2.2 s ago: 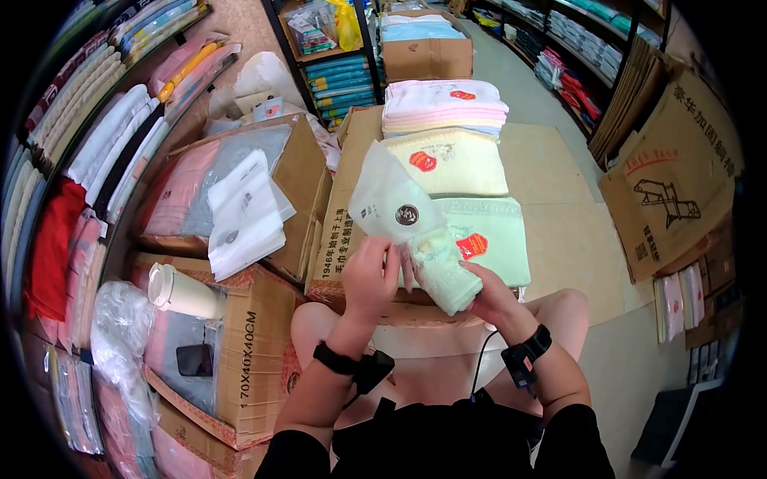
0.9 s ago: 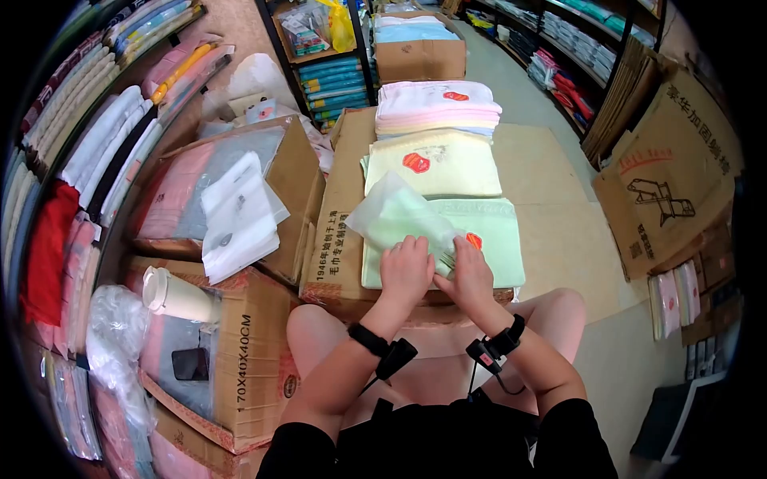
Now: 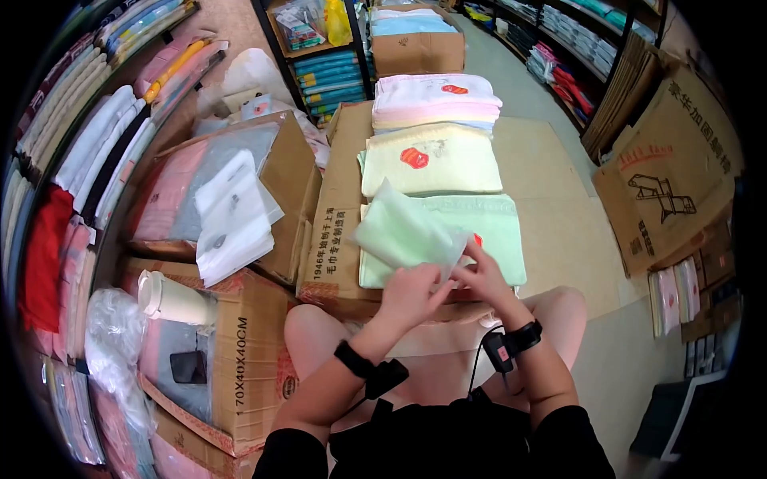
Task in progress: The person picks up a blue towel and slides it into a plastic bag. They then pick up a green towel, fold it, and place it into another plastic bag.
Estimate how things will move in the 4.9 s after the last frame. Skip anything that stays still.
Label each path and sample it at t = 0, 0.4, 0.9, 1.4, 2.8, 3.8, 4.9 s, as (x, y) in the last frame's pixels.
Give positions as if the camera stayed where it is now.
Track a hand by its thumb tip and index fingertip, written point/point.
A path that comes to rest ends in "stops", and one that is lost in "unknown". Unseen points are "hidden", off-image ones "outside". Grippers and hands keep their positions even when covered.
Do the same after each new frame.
light green towel: (407, 232) (415, 235) (421, 237) (422, 234) (421, 263) (428, 291) (424, 289)
frosted plastic bag with black logo: (410, 232) (415, 238) (421, 240) (422, 237) (421, 263) (426, 286) (423, 286)
left hand: (441, 281)/(429, 281) (408, 242)/(394, 215) (425, 244)/(408, 208) (411, 234)/(407, 205) (368, 247)/(359, 253) (382, 237)/(395, 242) (381, 268)/(387, 257)
right hand: (452, 260)/(454, 237) (465, 236)/(461, 251) (472, 238)/(479, 222) (472, 230)/(475, 227) (477, 236)/(480, 234) (447, 261)/(441, 246) (462, 266)/(450, 254)

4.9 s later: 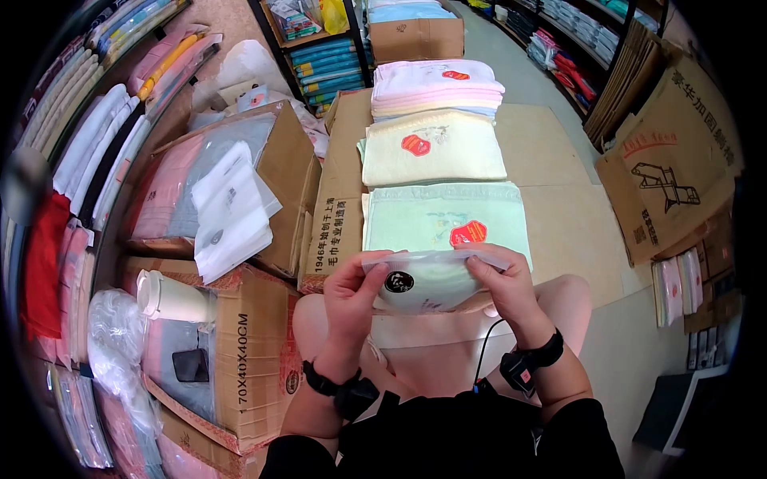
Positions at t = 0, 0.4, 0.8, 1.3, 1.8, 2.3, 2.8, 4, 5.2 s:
light green towel: (429, 283) (425, 272) (429, 268) (427, 305) (431, 306) (441, 305) (448, 304) (450, 318) (451, 321)
frosted plastic bag with black logo: (428, 279) (424, 268) (427, 263) (427, 301) (432, 302) (441, 301) (448, 301) (450, 314) (450, 319)
left hand: (383, 261)/(390, 249) (370, 240)/(372, 230) (389, 255)/(396, 247) (420, 268)/(413, 267) (420, 276)/(418, 271) (435, 289)/(428, 287) (438, 284)/(435, 282) (444, 298)/(440, 295) (456, 307)/(448, 306)
right hand: (468, 257)/(455, 245) (485, 238)/(477, 238) (469, 250)/(461, 238) (434, 290)/(433, 267) (443, 294)/(437, 274) (461, 276)/(463, 267) (461, 280)/(468, 273) (460, 295)/(462, 291) (461, 303)/(466, 300)

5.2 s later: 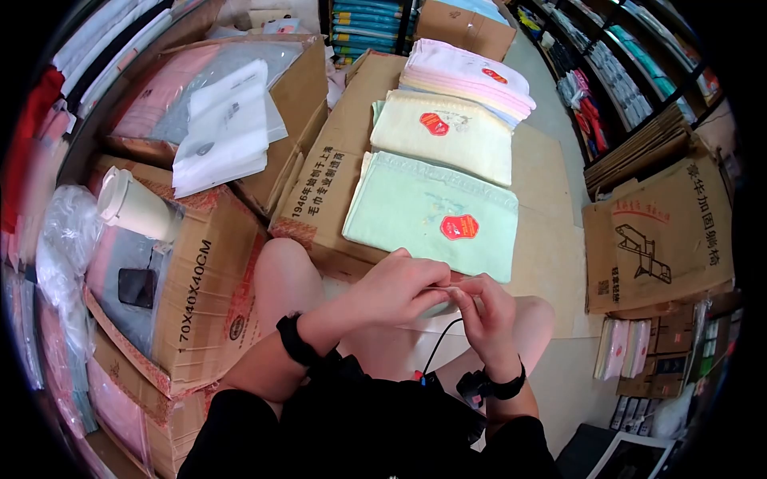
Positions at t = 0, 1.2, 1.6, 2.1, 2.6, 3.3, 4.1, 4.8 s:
light green towel: (436, 307) (438, 335) (461, 300) (441, 299) (425, 317) (446, 299) (501, 288) (435, 264)
frosted plastic bag with black logo: (436, 304) (439, 333) (460, 294) (440, 295) (425, 313) (446, 295) (501, 284) (433, 256)
left hand: (446, 294)/(437, 290) (362, 332)/(352, 324) (396, 295)/(400, 234) (418, 280)/(426, 273) (423, 299)/(430, 296) (384, 281)/(392, 276) (361, 305)/(362, 288) (405, 259)/(404, 235)
right hand: (451, 291)/(457, 289) (503, 323)/(510, 320) (526, 293)/(525, 296) (483, 284)/(496, 269) (441, 307)/(451, 300) (506, 283)/(517, 284) (561, 260)/(554, 260) (468, 269)/(467, 251)

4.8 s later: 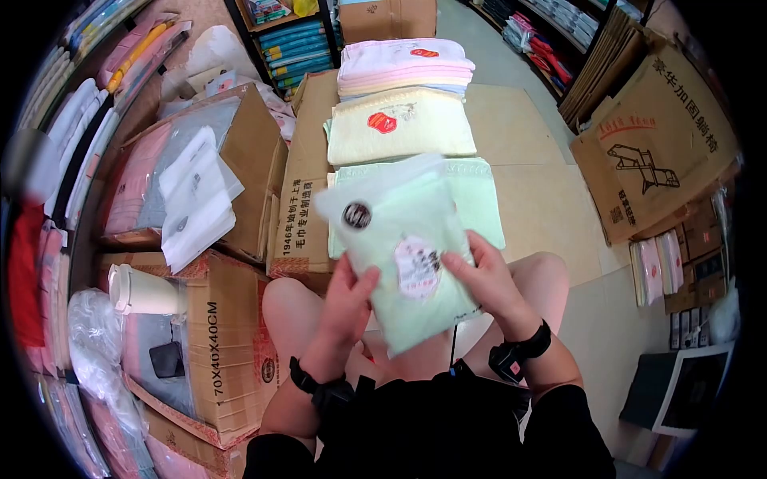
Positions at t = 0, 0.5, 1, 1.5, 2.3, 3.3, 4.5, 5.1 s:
light green towel: (410, 259) (385, 235) (394, 214) (405, 250) (164, 86) hidden hidden hidden
frosted plastic bag with black logo: (405, 251) (379, 231) (391, 209) (402, 246) (163, 82) hidden hidden hidden
light green towel with red label: (461, 204) (461, 204) (461, 204) (461, 204) (461, 204) (425, 191) (413, 204) (438, 196)
left hand: (376, 264)/(372, 241) (389, 261)/(395, 251) (391, 256)/(394, 246) (398, 289)/(399, 275) (302, 211)/(302, 192) (361, 221)/(365, 219) (343, 220)/(348, 219) (423, 240)/(425, 210)
right hand: (442, 253)/(440, 235) (418, 293)/(409, 243) (435, 231)/(424, 247) (430, 259)/(430, 241) (387, 123)/(376, 114) (404, 210)/(404, 179) (477, 213)/(483, 204) (475, 218)/(481, 209)

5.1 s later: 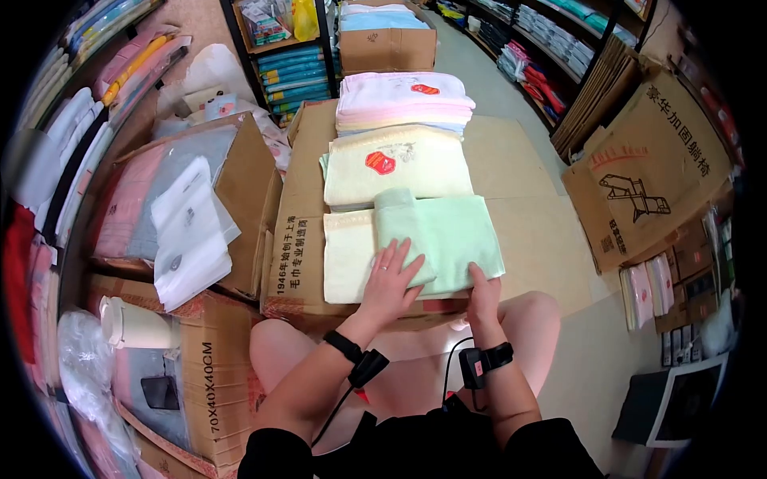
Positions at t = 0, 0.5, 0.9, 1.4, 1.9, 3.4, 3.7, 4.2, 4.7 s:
light green towel with red label: (436, 242) (412, 234) (408, 233) (422, 238) (414, 234) (414, 245) (404, 250) (414, 275) (428, 269)
left hand: (419, 286)/(423, 256) (409, 290)/(413, 261) (402, 285)/(408, 252) (413, 287)/(431, 266) (414, 288)/(416, 270) (412, 273)/(372, 228) (407, 263)/(361, 229) (414, 297)/(407, 253) (395, 298)/(390, 258)
right hand: (471, 263)/(477, 253) (433, 279)/(415, 251) (443, 278)/(426, 245) (456, 271)/(452, 240) (444, 276)/(425, 251) (442, 237)/(446, 229) (420, 243)/(426, 229) (436, 269)/(458, 192) (460, 254)/(457, 230)

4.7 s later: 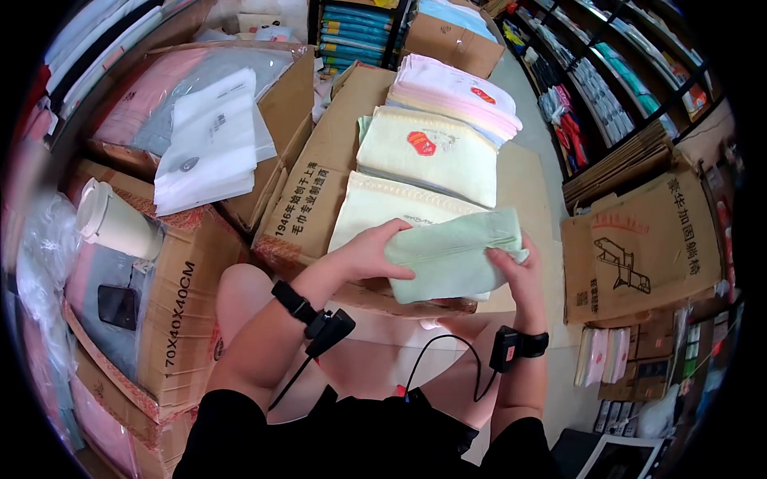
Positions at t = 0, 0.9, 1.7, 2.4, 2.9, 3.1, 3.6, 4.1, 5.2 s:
light green towel with red label: (455, 255) (444, 242) (440, 231) (443, 229) (435, 228) stops
frosted plastic bag with black logo: (211, 140) (211, 140) (211, 140) (211, 140) (211, 132) (212, 134) (258, 182) (367, 260) (371, 250)
left hand: (411, 274)/(415, 234) (406, 210)/(405, 208) (416, 198)/(403, 199) (416, 204)/(397, 200) (269, 150)/(255, 130) (263, 157)/(255, 143) (321, 137)/(314, 145) (419, 242)/(403, 250) (364, 215)/(366, 231)
right hand: (486, 251)/(489, 230) (500, 228)/(488, 233) (474, 218)/(496, 197) (458, 228)/(476, 211) (442, 225)/(462, 202) (434, 233)/(443, 216) (439, 258)/(431, 250) (417, 254)/(399, 260) (435, 254)/(435, 257)

